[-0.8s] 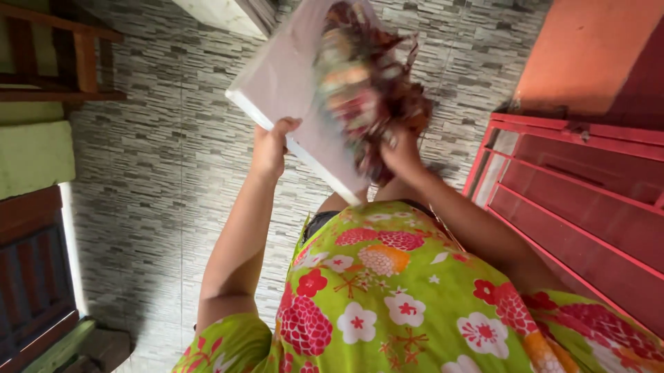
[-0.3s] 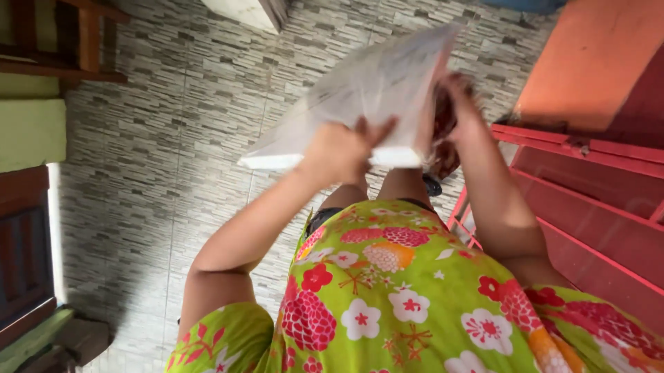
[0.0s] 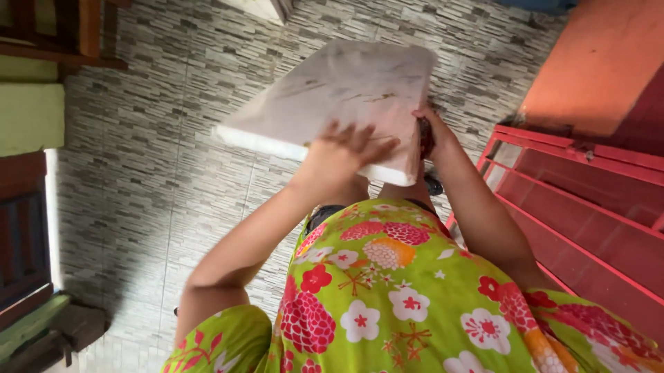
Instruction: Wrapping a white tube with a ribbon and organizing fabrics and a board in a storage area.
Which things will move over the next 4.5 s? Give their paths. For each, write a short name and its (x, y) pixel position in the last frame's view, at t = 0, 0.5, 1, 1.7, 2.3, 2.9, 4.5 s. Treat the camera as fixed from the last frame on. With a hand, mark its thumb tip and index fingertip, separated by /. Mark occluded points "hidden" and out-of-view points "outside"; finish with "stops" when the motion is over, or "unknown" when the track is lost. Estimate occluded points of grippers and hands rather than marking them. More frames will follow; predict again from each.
white marble-patterned panel with gold veins: (342, 109) (352, 65) outside (437, 62) outside outside hidden
maroon multicolored patterned cloth: (426, 138) (405, 143) (400, 66) outside outside hidden hidden
left hand: (357, 178)/(388, 140) (304, 98)/(290, 83) (333, 74)/(316, 33) (404, 126)/(413, 89) outside outside unknown
right hand: (412, 112)/(397, 113) (419, 107)/(415, 109) (340, 120)/(363, 74) outside outside unknown

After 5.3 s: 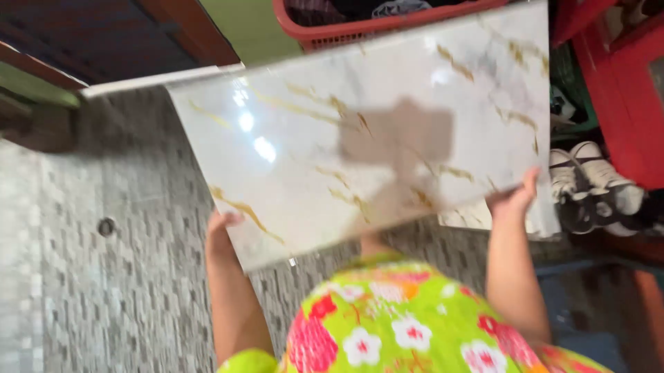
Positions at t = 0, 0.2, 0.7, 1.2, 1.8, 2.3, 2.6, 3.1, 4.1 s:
white marble-patterned panel with gold veins: (373, 135) (376, 71) outside outside outside stops
white marble-patterned panel with gold veins: (477, 218) (477, 218) (477, 218) (477, 218) (477, 218) (477, 218) (477, 218) (477, 218) (355, 149)
left hand: (237, 219)/(239, 190) (245, 158)/(240, 140) (242, 9)/(243, 18) (257, 2)/(252, 13) outside outside outside (340, 30)/(364, 26) (347, 110)/(360, 118)
right hand: (542, 166)/(517, 149) (553, 83)/(527, 67) outside (495, 29)/(502, 34) (486, 84)/(494, 86) (278, 26)/(283, 31) (273, 39)/(278, 46) (307, 80)/(312, 88) (301, 160)/(308, 172)

